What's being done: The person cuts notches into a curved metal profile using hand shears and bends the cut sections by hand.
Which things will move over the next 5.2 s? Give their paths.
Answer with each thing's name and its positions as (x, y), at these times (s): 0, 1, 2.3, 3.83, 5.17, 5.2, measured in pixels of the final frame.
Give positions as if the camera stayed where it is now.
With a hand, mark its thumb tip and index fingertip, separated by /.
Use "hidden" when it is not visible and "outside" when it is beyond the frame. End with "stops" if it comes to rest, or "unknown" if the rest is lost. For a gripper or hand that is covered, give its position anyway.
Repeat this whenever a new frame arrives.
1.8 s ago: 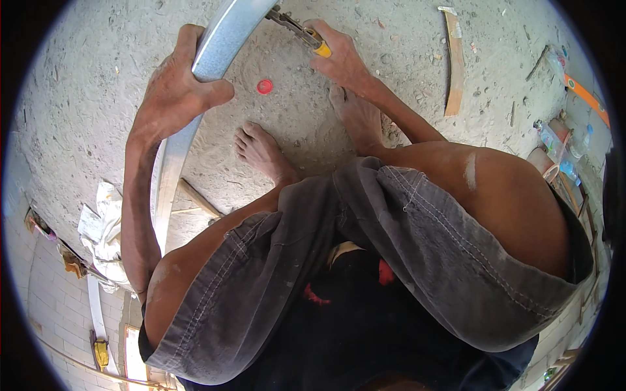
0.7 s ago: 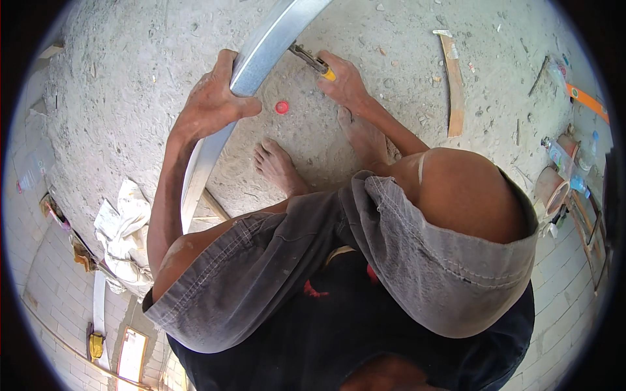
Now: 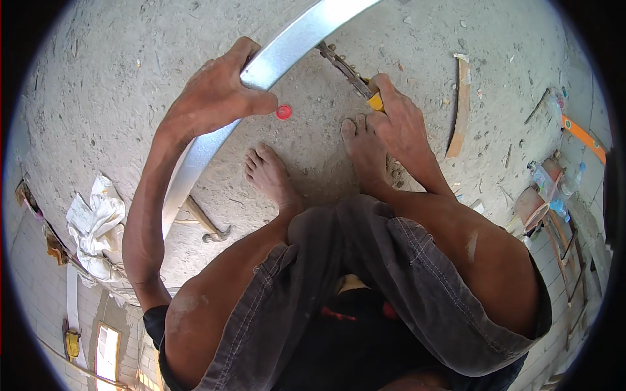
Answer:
long silver metal profile: (220, 132) (233, 110) (243, 115) (235, 119) (244, 116) (243, 116)
yellow-handled hand shears: (358, 82) (402, 108) (368, 95) (359, 85) stops
left hand: (266, 108)/(248, 53) (263, 77)/(238, 66) (317, 70)/(285, 54) (322, 66)/(286, 47) (301, 75)/(271, 45) (301, 74)/(271, 43)
right hand: (377, 112)/(376, 84) (414, 155)/(414, 148) (396, 144)/(395, 144) (369, 116)/(371, 83) (360, 112)/(361, 73) (360, 112)/(361, 72)

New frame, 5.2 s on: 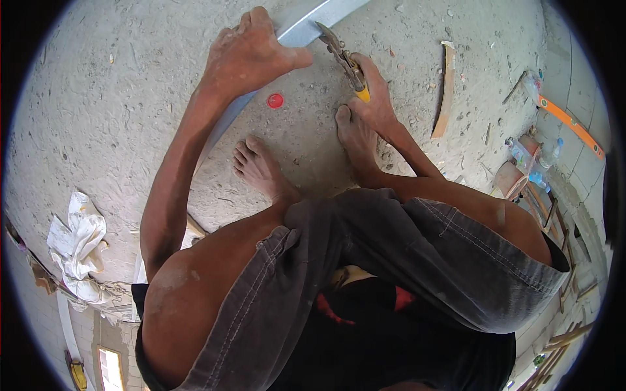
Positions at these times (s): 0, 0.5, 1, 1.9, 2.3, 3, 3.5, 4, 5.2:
long silver metal profile: (235, 108) (230, 106) (234, 109) (250, 106) (244, 105) (198, 130) (191, 139) (182, 146) (221, 89)
yellow-handled hand shears: (348, 66) (342, 60) (344, 62) (352, 67) (352, 64) (359, 71) (356, 66) (345, 66) (378, 88)
left hand: (299, 59)/(262, 28) (296, 56)/(260, 28) (293, 44)/(252, 25) (307, 50)/(273, 28) (308, 50)/(271, 17) (310, 54)/(273, 27) (314, 47)/(276, 21) (304, 53)/(262, 21) (284, 46)/(249, 23)
right hand: (351, 97)/(351, 58) (349, 87)/(347, 54) (347, 86)/(346, 52) (348, 92)/(349, 58) (348, 87)/(350, 56) (357, 91)/(359, 58) (348, 87)/(349, 62) (352, 90)/(352, 61) (408, 113)/(395, 100)

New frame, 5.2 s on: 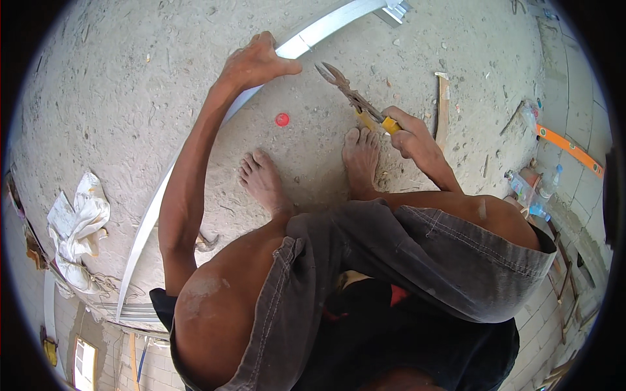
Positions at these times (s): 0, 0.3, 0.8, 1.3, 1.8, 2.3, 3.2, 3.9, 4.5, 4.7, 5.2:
long silver metal profile: (240, 103) (218, 112) (277, 164) (281, 186) (256, 208) (262, 188) (268, 198) (273, 186) (276, 172) (274, 180) (265, 169)
yellow-handled hand shears: (366, 106) (395, 89) stops
left hand: (296, 72)/(270, 49) (266, 68)/(247, 60) (279, 152)/(292, 129) (299, 180)/(315, 143) (267, 178)/(297, 146) (275, 214)/(253, 175) (242, 180)/(218, 204) (237, 183)/(206, 202) (244, 166)/(210, 185) (249, 180)/(213, 197) (246, 161)/(210, 182)
right hand: (398, 134)/(388, 124) (428, 103)/(415, 103) (451, 86)/(439, 17) (422, 92)/(398, 41) (355, 64)/(313, 57) (388, 83)/(374, 71) (317, 106)/(296, 107) (357, 79)/(338, 72) (391, 51)/(386, 48) (361, 75)/(361, 72) (374, 59)/(372, 55)

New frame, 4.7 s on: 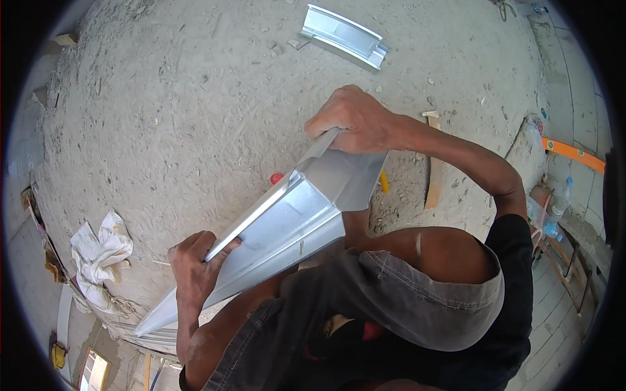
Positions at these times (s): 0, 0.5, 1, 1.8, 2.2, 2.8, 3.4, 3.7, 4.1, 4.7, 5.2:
long silver metal profile: (254, 244) (246, 236) (261, 263) (232, 239) (235, 224) (233, 198) (215, 209) (198, 225) (218, 211) (198, 227) (203, 223)
short silver metal profile piece: hidden hidden hidden hidden hidden (390, 83) (289, 138) (287, 128) (282, 131) (293, 125) (287, 125)
left hand: (236, 243)/(212, 253) (235, 226)/(209, 241) (248, 249)/(220, 259) (215, 226)/(198, 240) (224, 214)/(211, 219) (238, 166)/(227, 178) (250, 162)/(242, 139) (263, 146)/(251, 137) (251, 159)/(237, 145) (243, 148)/(243, 151) (246, 149)/(245, 151)
right hand: (326, 143)/(329, 138) (337, 124)/(337, 118) (288, 207)/(275, 218) (268, 138)/(273, 136) (291, 136)/(288, 135) (394, 61)/(381, 43) (271, 126)/(258, 107) (272, 92)/(257, 68) (337, 66)/(325, 62) (310, 82)/(300, 73) (300, 87)/(288, 78)

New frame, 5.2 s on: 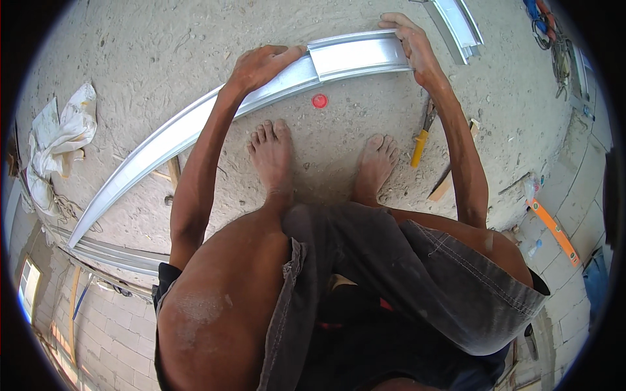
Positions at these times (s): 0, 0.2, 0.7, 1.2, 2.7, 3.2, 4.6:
long silver metal profile: (201, 119) (201, 115) (236, 106) (227, 110) (191, 121) (191, 122) (293, 82)
short silver metal profile piece: (358, 56) (358, 55) (358, 56) (350, 58) (342, 62) (414, 15) (470, 40)
left hand: (303, 54)/(288, 59) (301, 52)/(286, 56) (293, 51)/(284, 52) (288, 52)/(281, 59) (292, 56)/(285, 58) (294, 58)/(280, 59) (291, 53)/(251, 74)
right hand: (400, 31)/(385, 17) (405, 34)/(388, 16) (411, 24)/(384, 5) (400, 25)/(371, 7) (361, 44)/(347, 24) outside (443, 130)/(449, 126)

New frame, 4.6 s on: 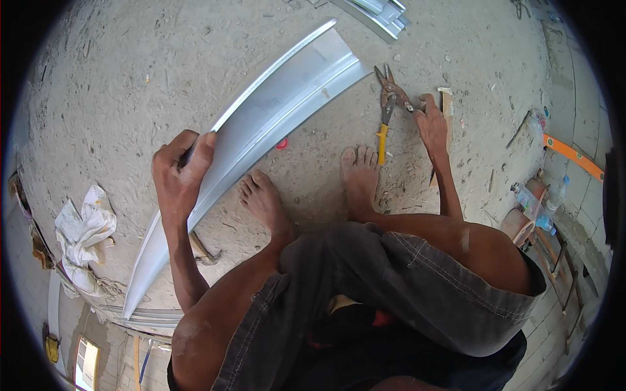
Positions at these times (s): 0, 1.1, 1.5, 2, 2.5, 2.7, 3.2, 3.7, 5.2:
long silver metal profile: (230, 152) (206, 162) (209, 158) (210, 163) (201, 168) (224, 148) (224, 145) (225, 148) (185, 185)
yellow-handled hand shears: (394, 106) (319, 111) (330, 120) (324, 119) (321, 122) (319, 123) (315, 122) (317, 126) (322, 125)
left hand: (212, 133)/(199, 157) (289, 79)/(257, 82) (292, 81)/(258, 74) (298, 86)/(267, 77) (295, 94)/(268, 88) (285, 95)/(265, 92) (287, 96)/(266, 91) (287, 102)/(263, 91) (278, 113)/(249, 89)
right hand: (414, 111)/(420, 104) (359, 152)/(341, 124) (367, 160)/(351, 134) (352, 156)/(346, 128) (345, 155)/(338, 127) (344, 156)/(337, 127) (346, 157)/(335, 125) (331, 151)/(333, 118) (328, 152)/(328, 119)

